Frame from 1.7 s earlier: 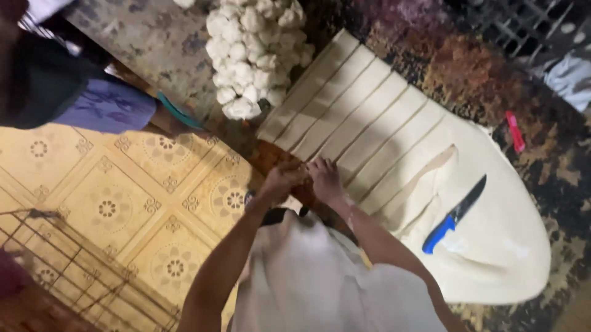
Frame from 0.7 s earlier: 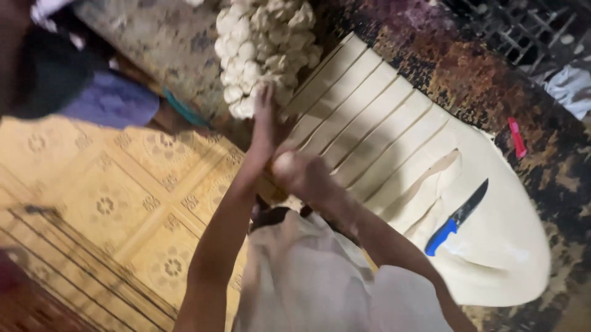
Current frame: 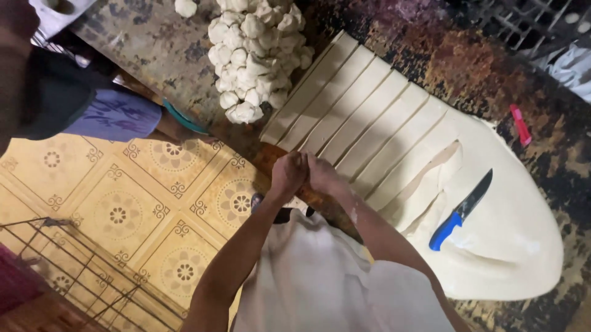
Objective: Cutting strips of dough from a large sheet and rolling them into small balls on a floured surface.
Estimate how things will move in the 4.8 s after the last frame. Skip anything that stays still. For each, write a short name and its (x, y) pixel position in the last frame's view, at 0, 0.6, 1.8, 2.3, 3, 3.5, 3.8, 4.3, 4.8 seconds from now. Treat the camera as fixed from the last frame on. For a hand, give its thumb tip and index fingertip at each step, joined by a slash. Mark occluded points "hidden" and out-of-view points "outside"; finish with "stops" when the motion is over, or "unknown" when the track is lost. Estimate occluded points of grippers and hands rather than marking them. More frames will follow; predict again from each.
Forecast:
long dough strip: (427, 187) (427, 187) (453, 185) (344, 178) (343, 145) (347, 144) (345, 149) (347, 142) (349, 147)
small lump of dough: (305, 166) (221, 180) hidden hidden hidden hidden hidden hidden hidden
left hand: (305, 158)/(301, 165) (266, 87)/(256, 73) (473, 169)/(481, 163) (297, 169)/(297, 144) (281, 153)/(281, 142) (283, 129)/(280, 133) (284, 118)/(280, 132) (289, 90)/(282, 93) (294, 133)/(290, 129)
right hand: (314, 177)/(306, 159) (225, 172)/(229, 158) (402, 210)/(446, 206) (382, 211)/(408, 201) (320, 160)/(323, 149) (293, 155)/(285, 116) (295, 144)/(291, 138) (274, 141)/(284, 145) (301, 144)/(295, 124)

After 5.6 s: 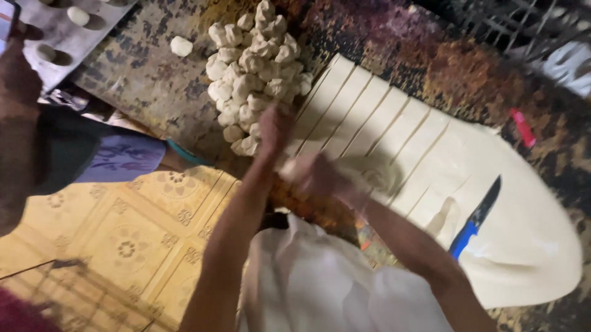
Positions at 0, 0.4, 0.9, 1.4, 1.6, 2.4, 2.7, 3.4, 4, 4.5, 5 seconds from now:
long dough strip: (365, 172) (360, 181) (360, 180) (364, 175) (359, 180) (361, 175) (351, 174) (351, 182) (338, 179) (341, 185) (319, 165)
left hand: (292, 107)/(287, 113) (304, 165)/(299, 149) (304, 146)/(300, 155) (304, 150)/(296, 127) (306, 167)/(307, 159) (297, 114)/(287, 108) (302, 163)/(302, 151) (307, 150)/(304, 154) (303, 165)/(302, 153) (302, 149)/(296, 154) (303, 139)/(292, 119)
right hand: (292, 176)/(293, 166) (295, 169)/(294, 156) (312, 175)/(313, 175) (303, 160)/(306, 150) (322, 179)/(315, 168) (296, 174)/(301, 174) (317, 172)/(308, 164) (316, 174)/(313, 172) (296, 167)/(293, 156) (308, 179)/(309, 177) (295, 150)/(300, 130)

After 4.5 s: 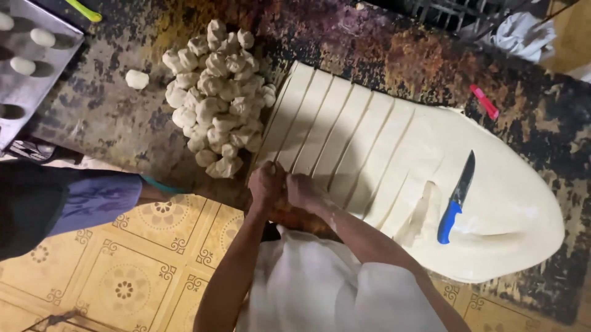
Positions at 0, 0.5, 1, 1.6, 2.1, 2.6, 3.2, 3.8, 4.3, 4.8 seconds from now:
long dough strip: (323, 189) (296, 175) (288, 189) (267, 204) (289, 177) (284, 174) (233, 224) (271, 169) (277, 175) (269, 175)
left hand: (278, 161)/(274, 167) (276, 152)/(261, 134) (281, 172)/(279, 169) (270, 139)/(257, 133) (291, 180)/(284, 166) (282, 161)/(280, 166) (255, 133)/(239, 124) (280, 165)/(283, 172) (268, 155)/(269, 164) (263, 167)/(264, 154)
right hand: (288, 190)/(289, 188) (269, 165)/(270, 144) (296, 195)/(284, 164) (275, 180)/(280, 172) (293, 193)/(287, 170) (295, 179)/(288, 176) (233, 231)/(235, 209) (295, 186)/(278, 163) (278, 184)/(286, 183) (280, 169)/(265, 173)

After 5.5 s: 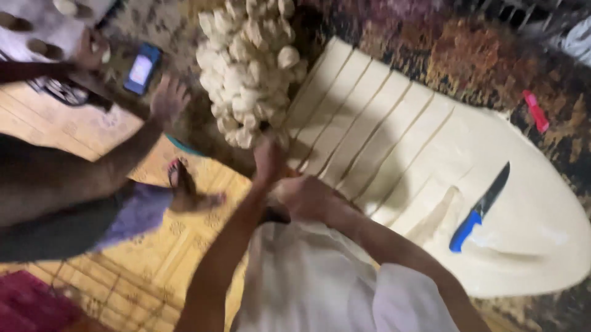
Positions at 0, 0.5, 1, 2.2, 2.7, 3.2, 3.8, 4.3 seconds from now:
short dough strip: (439, 216) (439, 216) (454, 216) (299, 182) (282, 183) (313, 193) (296, 203) (323, 171)
left hand: (291, 135)/(280, 128) (272, 136)/(276, 130) (277, 109)/(275, 97) (300, 180)/(299, 171) (282, 183)/(280, 173) (313, 174)/(308, 170) (312, 128)/(305, 127) (322, 167)/(321, 152)
right hand: (272, 199)/(279, 196) (318, 196)/(321, 204) (434, 230)/(456, 234) (298, 199)/(305, 169) (286, 200)/(289, 177) (301, 207)/(312, 169) (288, 196)/(303, 194) (309, 188)/(320, 160)

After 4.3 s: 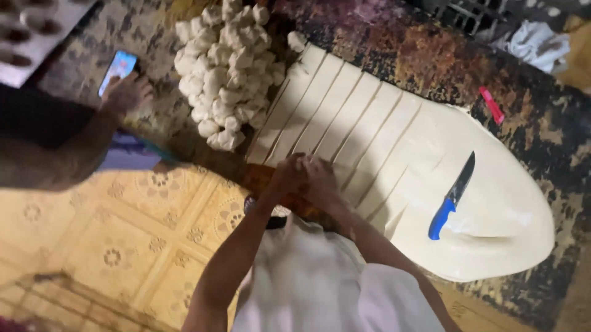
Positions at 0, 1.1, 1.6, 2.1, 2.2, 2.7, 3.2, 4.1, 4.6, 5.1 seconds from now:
blue-handled knife: (452, 196) (452, 196) (452, 196) (452, 196) (452, 196) (452, 196) (452, 196) (452, 196) (456, 194) (333, 154)
short dough strip: (309, 168) (308, 170) (315, 168) (315, 174) (294, 191) (312, 167) (311, 171) hidden hidden hidden
left hand: (307, 165)/(306, 151) (307, 165)/(301, 147) (308, 152)/(306, 158) (304, 148)/(301, 154) (302, 135)/(299, 139) (306, 171)/(308, 162) (307, 159)/(305, 166) (248, 154)/(244, 155) (266, 160)/(257, 142) (291, 68)/(300, 60)
right hand: (297, 185)/(305, 157) (307, 167)/(307, 164) (308, 179)/(315, 175) (311, 186)/(321, 186) (286, 205)/(294, 195) (305, 189)/(308, 158) (310, 182)/(316, 184) (405, 169)/(412, 166) (444, 203)/(463, 198) (327, 174)/(336, 153)

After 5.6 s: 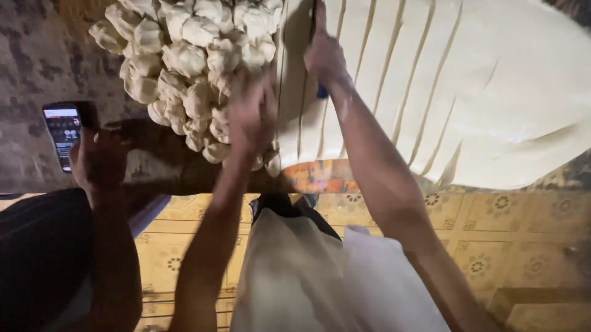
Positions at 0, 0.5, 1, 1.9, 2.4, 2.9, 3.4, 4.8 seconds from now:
blue-handled knife: (319, 32) (324, 214) (350, 47) (379, 96) (356, 182) (419, 111) (390, 170) (491, 82)
left hand: (267, 94)/(273, 92) (287, 168)/(289, 157) (282, 166)/(286, 152) (291, 170)/(291, 156) (292, 173)/(291, 159) (297, 165)/(294, 153) (298, 168)/(295, 157) (304, 161)/(305, 149)
right hand: (320, 50)/(323, 5) (321, 231)/(319, 203) (340, 74)/(352, 33) (368, 120)/(382, 89) (345, 204)/(357, 175) (401, 137)/(418, 100) (377, 196)/(376, 181) (467, 113)/(490, 80)

